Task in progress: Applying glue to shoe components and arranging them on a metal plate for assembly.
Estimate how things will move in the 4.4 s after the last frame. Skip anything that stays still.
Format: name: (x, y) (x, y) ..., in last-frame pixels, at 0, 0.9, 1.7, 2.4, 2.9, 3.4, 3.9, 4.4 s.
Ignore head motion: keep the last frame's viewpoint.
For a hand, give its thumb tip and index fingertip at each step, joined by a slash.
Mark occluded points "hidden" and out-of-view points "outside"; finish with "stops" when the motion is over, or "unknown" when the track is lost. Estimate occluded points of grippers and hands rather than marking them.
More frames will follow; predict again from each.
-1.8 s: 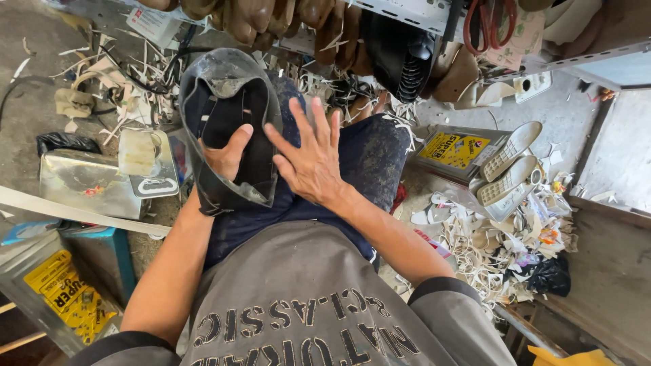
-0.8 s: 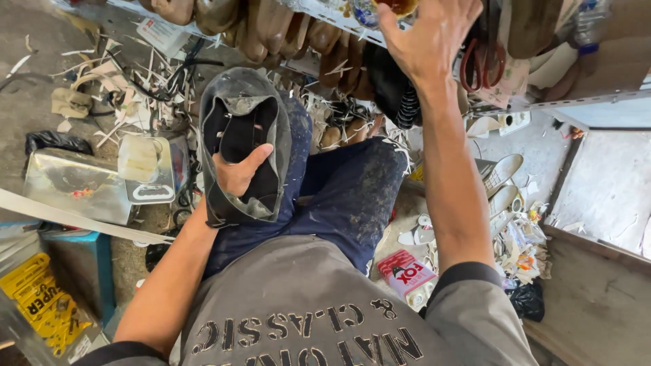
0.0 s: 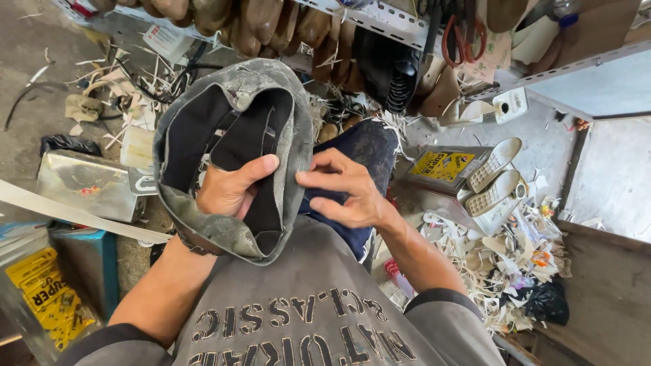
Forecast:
black shoe upper with grey lining: (234, 161) (268, 189) (214, 151) (203, 151) (243, 49) outside outside outside
left hand: (286, 155)/(277, 129) (304, 184)/(299, 155) (274, 148)/(253, 129) (224, 134)/(202, 132) (263, 44)/(245, 40) outside outside (273, 113)/(262, 98)
right hand: (313, 199)/(298, 176) (350, 191)/(346, 164) (355, 172)/(366, 121) (367, 151)/(396, 128) (363, 144)/(394, 122) (372, 132)/(399, 111) (373, 126)/(400, 104) outside

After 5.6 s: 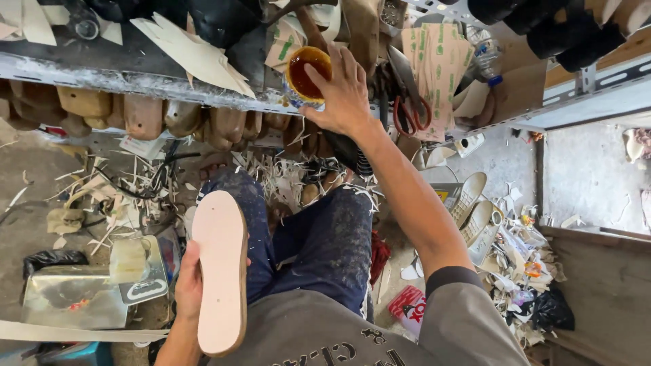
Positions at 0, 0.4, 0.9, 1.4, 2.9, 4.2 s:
wooden shoe last with white insole: (221, 270) (226, 262) (263, 312) (269, 344) (266, 273) (207, 251)
left hand: (192, 242)/(232, 228) (191, 239)/(234, 227) (264, 348)/(300, 289) outside/(315, 350) (248, 305)/(269, 270) (232, 267)/(162, 241)
right hand: (300, 112)/(307, 66) (324, 101)/(333, 53) (359, 337)/(348, 280) outside outside/(292, 355) (317, 124)/(329, 85)

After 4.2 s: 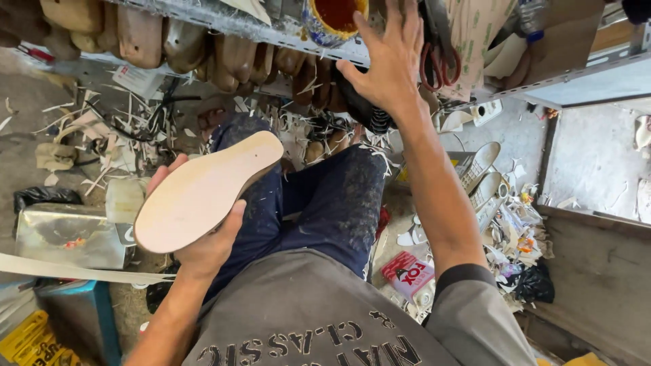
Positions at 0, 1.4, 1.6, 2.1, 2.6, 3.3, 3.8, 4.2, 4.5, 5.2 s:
wooden shoe last with white insole: (209, 193) (230, 218) (229, 219) (235, 217) (234, 210) (253, 214) (260, 217) (261, 218) (257, 215) (239, 215)
left hand: (240, 203)/(164, 167) (260, 243)/(192, 214) (262, 245)/(195, 216) (267, 247)/(199, 216) (262, 227)/(188, 208) (276, 217)/(221, 204) (296, 247)/(229, 223) (291, 245)/(231, 218) (291, 243)/(234, 213) (269, 236)/(209, 212)
right hand: (338, 61)/(355, 13) (277, 204)/(267, 186) (278, 174)/(268, 144) (269, 242)/(255, 200) (276, 258)/(249, 228) (277, 291)/(265, 253) (284, 318)/(256, 283) (285, 303)/(261, 265) (280, 313)/(256, 278) (296, 206)/(300, 175)

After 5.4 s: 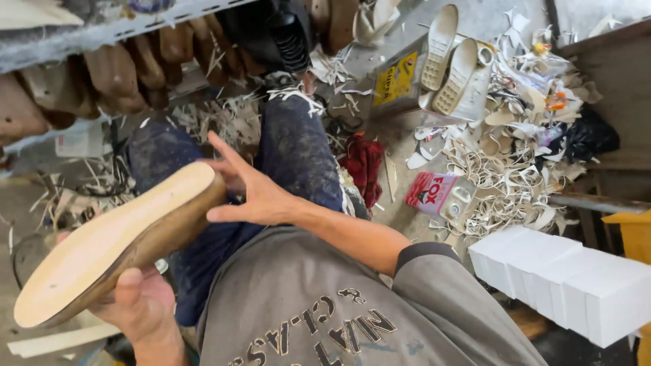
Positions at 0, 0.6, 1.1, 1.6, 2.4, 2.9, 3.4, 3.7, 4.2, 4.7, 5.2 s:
wooden shoe last with white insole: (124, 246) (251, 191) (317, 150) (334, 119) outside hidden outside outside outside hidden hidden
wooden shoe last with white insole: hidden outside outside outside outside outside outside outside outside (161, 217) (148, 235)
left hand: (130, 274)/(63, 240) (228, 213)/(222, 183) (234, 187)/(237, 185) (238, 190)/(234, 184) (235, 194)/(231, 186) (220, 194)/(220, 187) (221, 194)/(220, 186) (230, 190)/(227, 183) (217, 181)/(218, 175) (76, 212)/(138, 170) (58, 233)/(118, 188)
right hand: (211, 214)/(211, 134) (319, 206)/(307, 153) (352, 173)/(362, 130) (369, 159)/(395, 108) outside unknown

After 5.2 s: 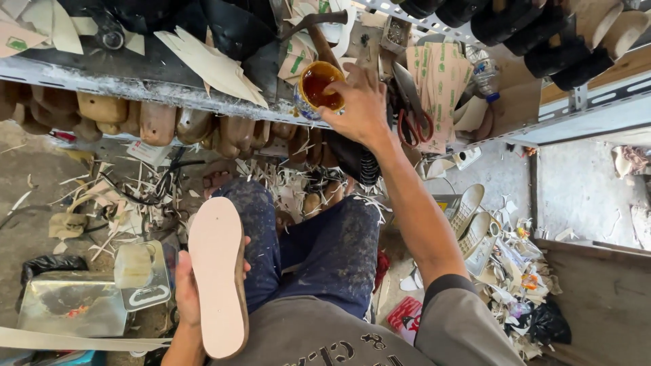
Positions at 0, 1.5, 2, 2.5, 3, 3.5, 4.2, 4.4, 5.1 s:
wooden shoe last with white insole: (219, 274) outside (305, 360) (306, 347) (297, 313) (293, 318) (273, 292) (246, 284) (214, 278)
left hand: (182, 252)/(232, 230) outside/(329, 317) (283, 354)/(312, 302) (283, 334)/(316, 293) (270, 297)/(317, 302) (267, 297)/(310, 308) (229, 293)/(276, 275) (212, 294)/(256, 274) (253, 300)/(174, 272)
right hand: (320, 110)/(327, 95) outside/(368, 344) outside/(346, 331) (349, 359)/(328, 323) outside/(308, 363) outside/(303, 360) outside/(290, 362) outside/(287, 357) (315, 126)/(325, 80)

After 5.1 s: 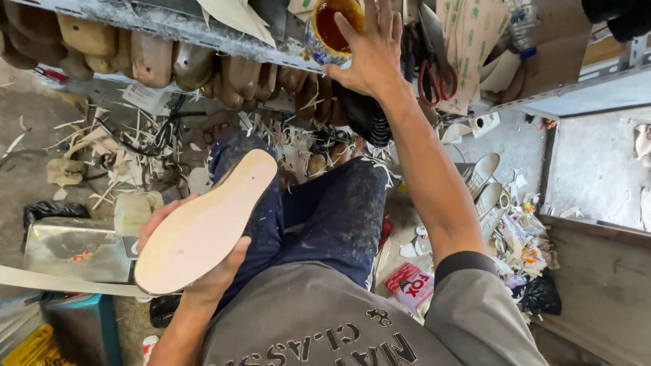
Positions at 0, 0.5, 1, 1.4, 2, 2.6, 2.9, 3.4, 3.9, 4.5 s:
wooden shoe last with white insole: (206, 224) (217, 231) (225, 236) (228, 233) (235, 235) (246, 238) (257, 234) (271, 235) (253, 241) (310, 231)
left hand: (248, 248)/(162, 213) (256, 257)/(175, 226) (261, 264)/(194, 242) (262, 261)/(196, 239) (271, 262)/(203, 241) (279, 265)/(217, 246) (291, 254)/(228, 243) (287, 260)/(247, 239) (287, 262)/(219, 232) (270, 227)/(274, 187)
right hand: (324, 70)/(338, 14) (354, 82)/(359, 80) (275, 201)/(268, 163) (287, 192)/(274, 166) (277, 256)/(260, 217) (283, 285)/(263, 249) (299, 306)/(284, 269) (302, 320)/(267, 284) (331, 294)/(343, 266) (370, 275)/(389, 205)

